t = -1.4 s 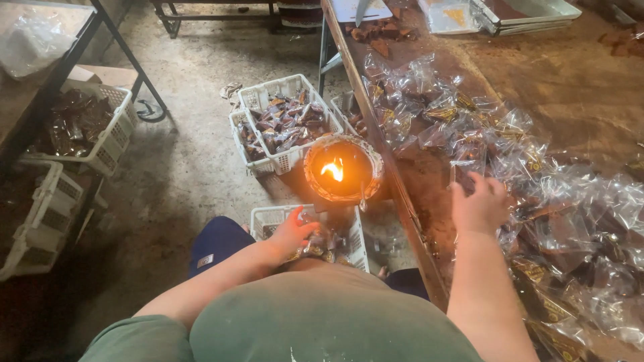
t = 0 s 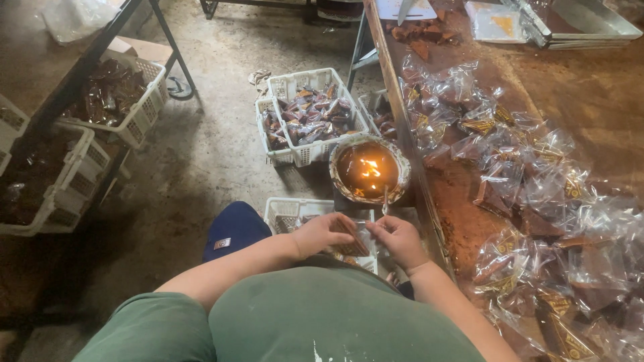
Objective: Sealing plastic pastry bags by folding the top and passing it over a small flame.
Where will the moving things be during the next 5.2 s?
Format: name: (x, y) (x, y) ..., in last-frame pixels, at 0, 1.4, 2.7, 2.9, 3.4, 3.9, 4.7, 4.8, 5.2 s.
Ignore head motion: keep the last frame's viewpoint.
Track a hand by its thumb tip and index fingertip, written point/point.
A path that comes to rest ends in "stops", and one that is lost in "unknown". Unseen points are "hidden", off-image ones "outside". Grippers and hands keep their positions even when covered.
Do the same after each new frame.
clear bag of brown pastry: (350, 236) (357, 218) (348, 240) hidden hidden hidden hidden hidden hidden
clear bag of brown pastry: (497, 191) (497, 191) (497, 191) (494, 189) (477, 204) (484, 196) (353, 220) (354, 226) (353, 228)
left hand: (352, 241)/(353, 229) (359, 229)/(358, 230) (353, 233)/(349, 212) (337, 224)/(315, 206) (344, 230)/(340, 221) (346, 230)/(343, 220) (351, 228)/(347, 216) (356, 234)/(353, 218) (347, 218)/(342, 219)
right hand: (365, 226)/(371, 235) (409, 198)/(404, 193) (387, 212)/(387, 210) (462, 196)/(484, 183) (457, 209)/(481, 198) (469, 198)/(491, 197) (387, 213)/(384, 212) (386, 214)/(399, 193) (369, 224)/(373, 226)

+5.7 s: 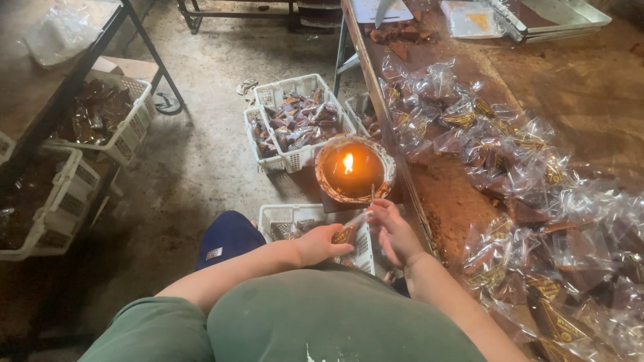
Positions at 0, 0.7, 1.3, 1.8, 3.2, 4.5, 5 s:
clear bag of brown pastry: (347, 231) (338, 201) (344, 210) (346, 227) hidden hidden hidden
clear bag of brown pastry: hidden hidden hidden hidden (553, 207) (346, 235) (349, 225)
left hand: (354, 251)/(345, 232) (340, 199)/(347, 212) (350, 235)/(345, 218) (346, 227)/(338, 203) (332, 241)/(331, 236) (345, 245)/(347, 223) (348, 242)/(344, 234)
right hand: (372, 208)/(373, 202) (394, 199)/(386, 197) (364, 213)/(362, 199) (351, 224)/(349, 225) (541, 213)/(546, 211) (354, 227)/(356, 229) (375, 205)/(372, 207)

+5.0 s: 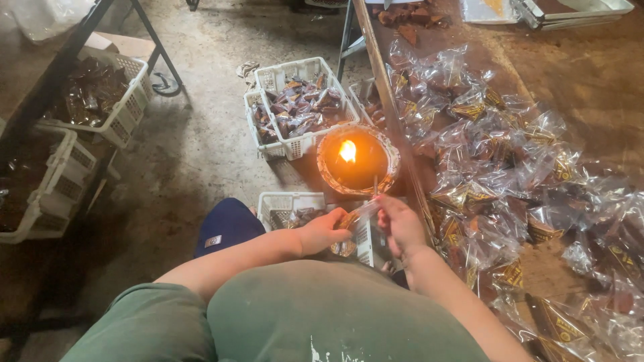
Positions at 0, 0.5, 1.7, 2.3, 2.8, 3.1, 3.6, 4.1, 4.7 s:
clear bag of brown pastry: (353, 218) (344, 196) hidden hidden hidden hidden hidden hidden hidden
clear bag of brown pastry: (455, 195) (455, 195) (452, 192) (351, 229) (354, 226) (353, 223) (355, 227) (344, 197) (348, 213)
left hand: (351, 235)/(348, 226) (345, 195)/(350, 203) (338, 225)/(335, 217) (344, 227)/(340, 223) (345, 224)/(349, 200) (355, 242)/(351, 227) (357, 244)/(360, 232) (346, 191)/(353, 207) (349, 225)/(343, 200)
right hand: (381, 199)/(378, 201) (398, 194)/(391, 190) (435, 199)/(445, 189) (375, 212)/(377, 187) (367, 211)/(366, 220) (390, 194)/(384, 198) (362, 211)/(360, 197) (409, 189)/(402, 187) (369, 204)/(367, 209)

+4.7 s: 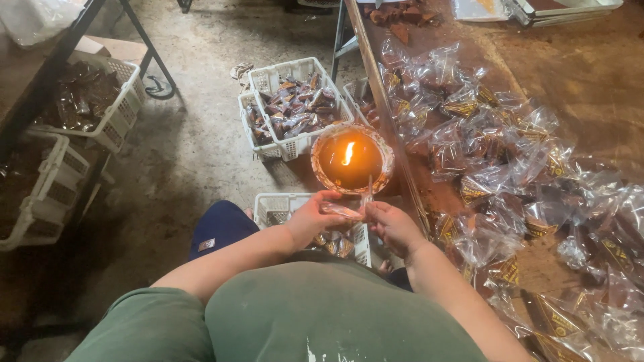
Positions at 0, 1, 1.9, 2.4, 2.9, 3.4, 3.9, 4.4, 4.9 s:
clear bag of brown pastry: (449, 225) (441, 201) (477, 178) (334, 225) (339, 216) (350, 226) (340, 194) (354, 207) (346, 233)
left hand: (345, 224)/(338, 198) (329, 224)/(327, 220) (333, 221)/(334, 218) (341, 235)/(336, 213) (335, 212)/(331, 214) (351, 244)/(348, 223) (347, 200)/(349, 206) (362, 222)/(362, 223) (346, 225)/(341, 216)
right hand: (364, 202)/(361, 208) (439, 211)/(457, 192) (471, 181)/(475, 188) (351, 225)/(368, 187) (362, 208)/(360, 214) (342, 221)/(343, 200) (390, 190)/(384, 187) (366, 203)/(363, 200) (364, 207)/(364, 214)

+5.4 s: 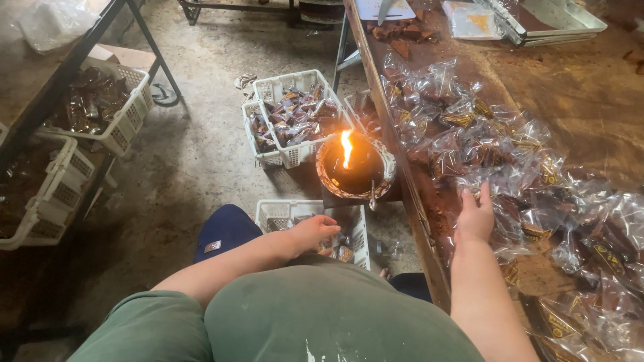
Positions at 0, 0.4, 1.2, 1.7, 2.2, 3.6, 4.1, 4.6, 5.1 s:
clear bag of brown pastry: (478, 189) (347, 218) (351, 230) (347, 231) (344, 196) hidden hidden hidden hidden
clear bag of brown pastry: hidden hidden hidden hidden hidden (520, 190) (342, 232) (350, 224) (352, 233)
left hand: (337, 230)/(332, 225) (346, 228)/(344, 215) (354, 255)/(353, 223) (350, 236)/(345, 233) (347, 198)/(351, 208) (337, 232)/(336, 229) (349, 231)/(345, 219) (348, 220)/(344, 214) (360, 244)/(360, 237)
right hand: (463, 188)/(487, 180) (358, 219)/(377, 183) (356, 219)/(361, 224) (389, 196)/(386, 192) (388, 196)/(382, 194) (529, 198)/(529, 198) (356, 226)/(365, 195) (365, 211)/(363, 213) (358, 217)/(355, 217)

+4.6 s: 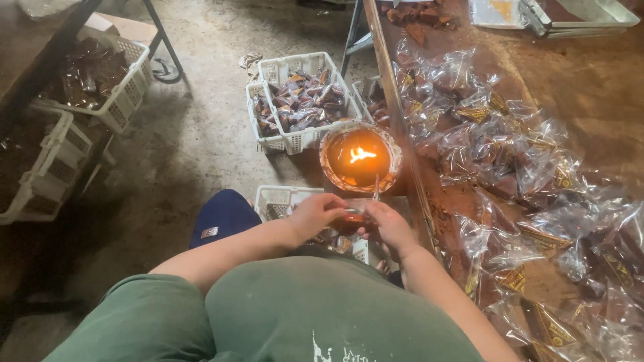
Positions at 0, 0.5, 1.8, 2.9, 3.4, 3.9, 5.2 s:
clear bag of brown pastry: hidden hidden hidden (482, 217) (356, 218) (324, 230) (321, 224)
left hand: (349, 213)/(346, 206) (359, 238)/(360, 230) (364, 235)/(357, 225) (334, 226)/(331, 220) (342, 236)/(341, 199) (324, 222)/(321, 220) (318, 203)/(328, 190)
right hand: (367, 204)/(365, 205) (360, 211)/(357, 210) (371, 208)/(370, 208) (480, 224)/(485, 226) (365, 219)/(373, 201) (368, 218)/(406, 180) (329, 221)/(327, 223)

